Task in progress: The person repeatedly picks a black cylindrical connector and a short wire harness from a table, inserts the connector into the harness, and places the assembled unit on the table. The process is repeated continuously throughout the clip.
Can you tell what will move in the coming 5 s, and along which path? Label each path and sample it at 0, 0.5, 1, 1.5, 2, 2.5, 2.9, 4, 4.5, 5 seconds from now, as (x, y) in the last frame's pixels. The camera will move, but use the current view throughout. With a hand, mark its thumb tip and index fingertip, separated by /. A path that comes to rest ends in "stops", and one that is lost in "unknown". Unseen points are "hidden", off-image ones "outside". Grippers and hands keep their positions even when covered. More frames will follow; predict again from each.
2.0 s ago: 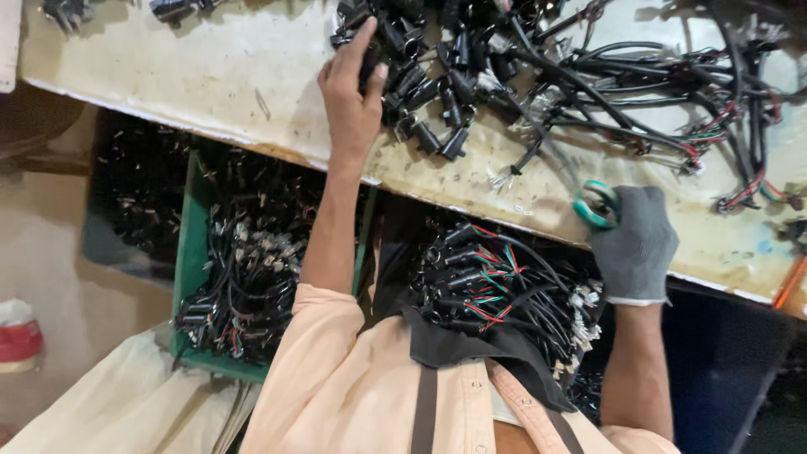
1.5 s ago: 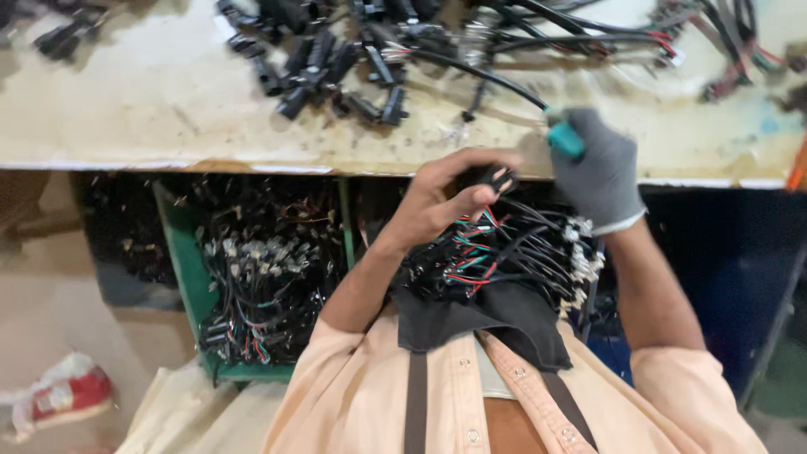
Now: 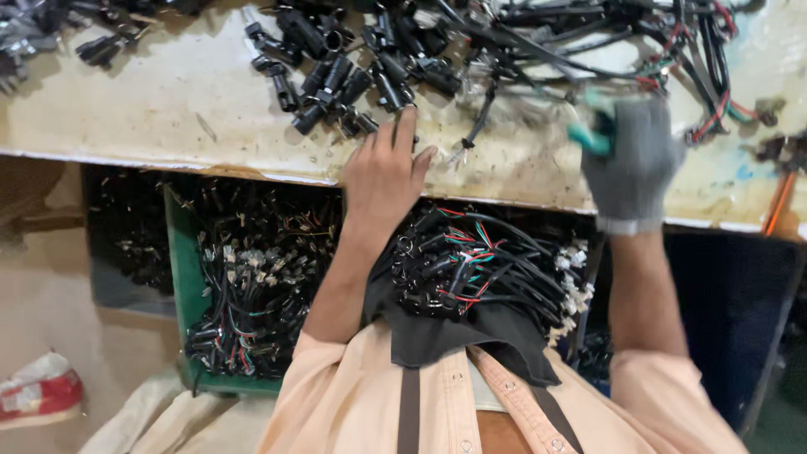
teal-handled pliers: (593, 126) (541, 183) (530, 236) (676, 229) (614, 148) (575, 180) (539, 205) (670, 221) (535, 147) (658, 154)
black cylindrical connector: hidden (475, 221) (490, 201) (482, 218) (455, 244) hidden hidden hidden hidden hidden
short black wire harness: (517, 73) (506, 75) (504, 118) (485, 135) (525, 274) hidden hidden hidden hidden hidden
black cylindrical connector: hidden hidden hidden hidden (441, 81) (444, 81) (453, 175) (479, 229) hidden hidden
short black wire harness: hidden (522, 123) (522, 123) (522, 123) (522, 123) (517, 112) (502, 120) (487, 142) hidden hidden
short black wire harness: hidden hidden hidden hidden hidden hidden hidden hidden (486, 59) (491, 95)
left hand: (430, 157)/(411, 115) (499, 238)/(480, 193) (507, 204)/(519, 196) (498, 220)/(501, 195) (474, 262)/(492, 218) (444, 100)/(440, 66) (453, 181)/(469, 163) (498, 248)/(503, 199) (441, 185)/(454, 158) (389, 68)/(405, 42)
right hand: (578, 118)/(605, 116) (544, 186)/(550, 164) (528, 217)/(527, 199) (603, 219)/(599, 222) (610, 149)/(613, 133) (581, 188)/(577, 156) (550, 196)/(552, 185) (576, 203)/(579, 206) (548, 137)/(545, 122) (645, 138)/(604, 140)

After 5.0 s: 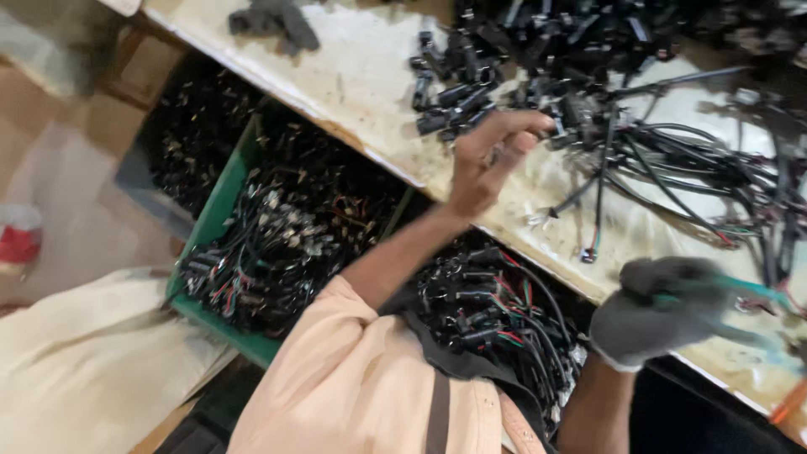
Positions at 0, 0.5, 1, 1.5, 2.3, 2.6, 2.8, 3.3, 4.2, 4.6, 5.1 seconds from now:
teal-handled pliers: (731, 309) (687, 244) (598, 231) (597, 265) (565, 304) (614, 297) (720, 360) (692, 259) (614, 293) (581, 329) (574, 331)
black cylindrical connector: hidden hidden hidden (517, 146) (529, 261) (524, 260) (524, 283) (529, 285) hidden hidden hidden
short black wire harness: (601, 189) (601, 189) (595, 165) (602, 179) (584, 204) (516, 180) (513, 210) (627, 409) hidden hidden hidden
black cylindrical connector: hidden hidden hidden hidden hidden hidden hidden hidden (546, 241) (532, 281) (528, 284)
short black wire harness: hidden hidden (687, 221) (687, 221) (687, 221) (687, 221) (687, 221) (687, 221) (612, 221) (580, 206) (554, 206)
left hand: (538, 129)/(556, 117) (578, 208)/(594, 204) (532, 156)/(561, 128) (506, 166)/(540, 155) (533, 276)/(556, 252) (540, 280)/(553, 258) (531, 303)/(552, 278) (508, 290)/(557, 282) (544, 257)/(561, 246) (534, 295)/(554, 271) (544, 307)/(556, 283)
right hand: (726, 290)/(685, 275) (636, 208)/(648, 202) (600, 239)/(624, 222) (600, 267)/(617, 258) (564, 285)/(577, 265) (595, 278)/(604, 269) (656, 318)/(639, 333) (719, 260)/(726, 245) (617, 296)/(640, 286) (569, 299)/(581, 292) (561, 289)/(571, 290)

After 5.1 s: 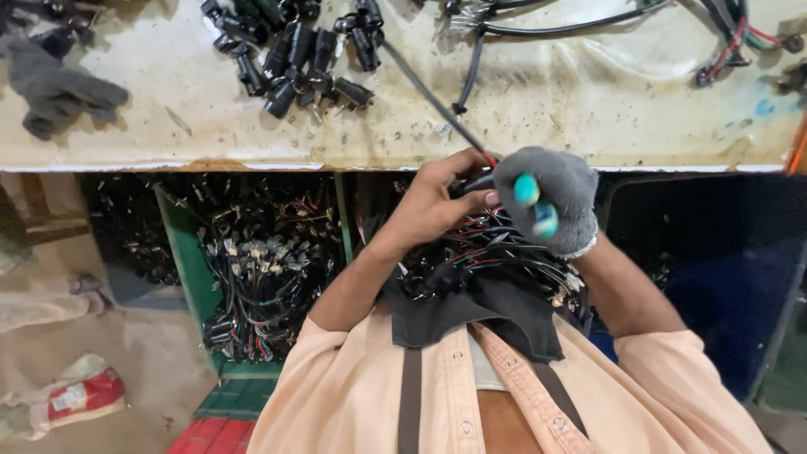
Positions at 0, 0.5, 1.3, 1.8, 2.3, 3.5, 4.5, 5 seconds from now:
teal-handled pliers: (533, 206) (687, 166) (583, 125) (566, 129) (591, 130) (616, 61) (566, 118) (520, 144)
black cylindrical connector: (472, 184) (473, 201) hidden hidden hidden hidden hidden hidden
short black wire harness: (431, 98) (429, 133) hidden hidden hidden hidden hidden hidden
black cylindrical connector: (352, 92) (352, 92) (350, 88) (428, 118) (426, 152) (488, 196) hidden hidden
short black wire harness: hidden hidden (481, 81) (496, 81) (517, 90) (439, 172) hidden hidden
black cylindrical connector: hidden hidden hidden hidden hidden hidden (344, 92) (376, 86)
short black wire harness: hidden hidden hidden hidden hidden hidden outside (612, 27)
short black wire harness: hidden hidden hidden hidden hidden hidden (529, 60) (569, 77)
left hand: (498, 196)/(497, 165) (492, 221)/(497, 186) (349, 100)/(353, 54) (445, 134)/(453, 106) (445, 146)/(448, 147) (512, 210)/(507, 167) (359, 88)/(345, 76) (378, 101)/(375, 72)
right hand: (500, 172)/(508, 168) (616, 167)/(597, 179) (594, 110)/(597, 100) (586, 148)/(590, 115) (591, 131)/(611, 109) (582, 101)/(575, 88) (570, 111)/(585, 86) (544, 140)/(545, 113)

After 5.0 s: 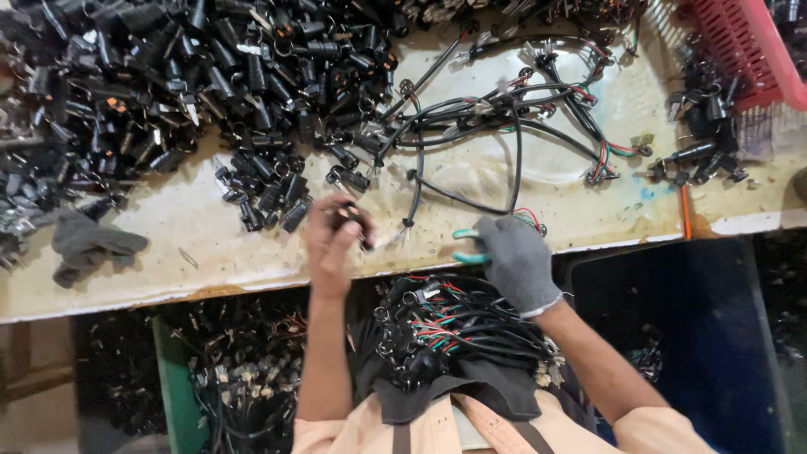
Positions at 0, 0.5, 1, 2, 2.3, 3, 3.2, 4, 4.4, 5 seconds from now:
teal-handled pliers: (472, 246) (507, 223) (576, 233) (596, 276) (613, 201) (535, 220) (539, 218) (547, 225) (547, 211) (550, 211)
black cylindrical connector: (347, 219) (376, 250) (434, 262) (446, 293) (493, 311) (451, 370) stops
short black wire harness: (518, 158) (534, 146) (506, 177) (461, 220) (519, 230) (519, 350) stops
black cylindrical connector: hidden hidden hidden hidden hidden hidden (358, 179) (380, 209) (410, 151) (539, 102)
short black wire harness: (464, 201) (464, 201) (464, 201) (464, 201) (464, 201) (473, 212) (474, 207) (471, 208) (473, 209) (484, 206)
left hand: (351, 228)/(347, 207) (393, 243)/(392, 242) (445, 266)/(455, 254) (452, 301)/(456, 283) (492, 341)/(504, 324) (353, 210)/(360, 181) (349, 186)/(356, 164) (378, 211)/(393, 199) (402, 117)/(425, 105) (573, 98)/(599, 74)
right hand: (490, 240)/(484, 220) (510, 221)/(520, 216) (524, 237)/(536, 219) (535, 284)/(536, 292) (563, 195)/(565, 192) (543, 228)/(546, 204) (543, 220)/(548, 191) (544, 227)/(555, 202) (548, 217)/(552, 206) (548, 209)/(554, 204)

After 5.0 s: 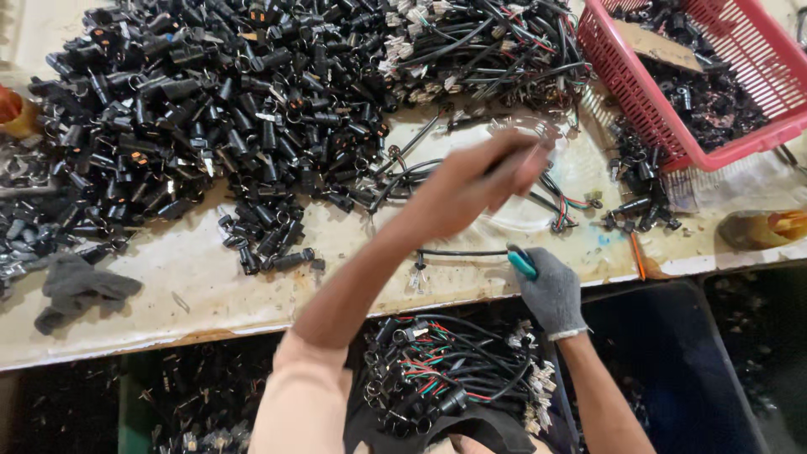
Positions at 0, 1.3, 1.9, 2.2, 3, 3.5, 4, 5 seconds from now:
teal-handled pliers: (522, 262) (534, 256) (441, 218) (435, 196) (468, 232) (450, 276) (457, 285) (438, 327)
black cylindrical connector: (504, 164) (431, 314) (416, 404) hidden hidden hidden hidden hidden
short black wire harness: (464, 253) (379, 295) (494, 388) hidden hidden hidden hidden hidden
black cylindrical connector: hidden (288, 259) (288, 259) (297, 257) (295, 270) (354, 279) (368, 292) (414, 304)
short black wire harness: hidden hidden hidden hidden (415, 229) (394, 250) (397, 254) (379, 260)
left hand: (529, 160)/(547, 145) (453, 320)/(456, 306) (419, 417)/(437, 397) (308, 257)/(282, 228) (302, 273)/(283, 264) (375, 279)/(364, 269) (370, 290)/(377, 292) (432, 301)/(438, 292)
right hand: (520, 260)/(525, 256) (504, 274)/(502, 261) (441, 222)/(445, 203) (450, 203)/(438, 171) (470, 232)/(472, 215) (461, 276)/(453, 257) (468, 279)/(465, 263) (439, 317)/(431, 304)

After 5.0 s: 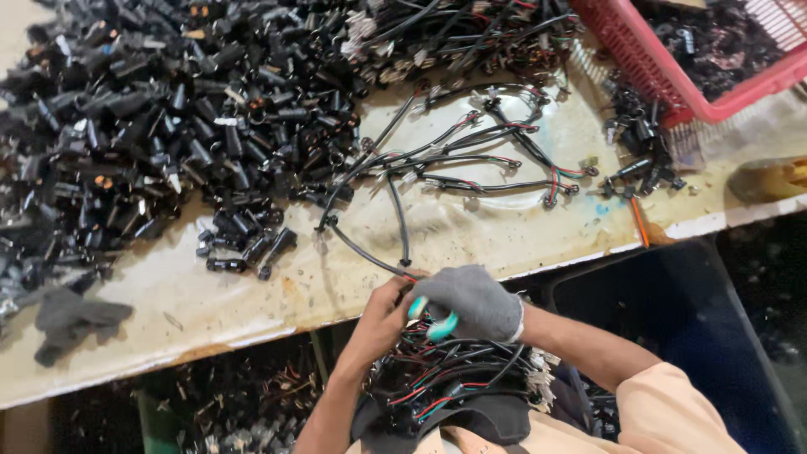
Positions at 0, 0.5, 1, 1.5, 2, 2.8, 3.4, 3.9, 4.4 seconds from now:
teal-handled pliers: (431, 318) (530, 270) (475, 196) (454, 234) (442, 229) (467, 252) (451, 244) (546, 236) (476, 205)
black cylindrical connector: (403, 298) (416, 310) (399, 326) hidden hidden hidden hidden hidden hidden
short black wire harness: (366, 255) (380, 271) (477, 346) hidden hidden hidden hidden hidden hidden
black cylindrical connector: hidden hidden hidden (255, 249) (292, 263) (381, 295) (415, 282) (413, 287) (408, 308)
short black wire harness: hidden hidden (457, 184) (439, 193) (437, 193) (404, 238) (377, 224) (388, 232) (389, 240)
left hand: (424, 291)/(431, 280) (433, 311)/(433, 289) (411, 340)/(421, 315) (276, 248)/(251, 225) (306, 264)/(289, 247) (397, 284)/(404, 289) (426, 282)/(419, 265) (429, 287)/(431, 275) (424, 307)/(422, 271)
right hand: (433, 307)/(421, 296) (477, 285)/(489, 276) (478, 193)/(478, 175) (462, 235)/(455, 222) (451, 226)/(452, 212) (438, 271)/(442, 258) (427, 269)/(429, 261) (482, 256)/(487, 252) (438, 227)/(447, 216)

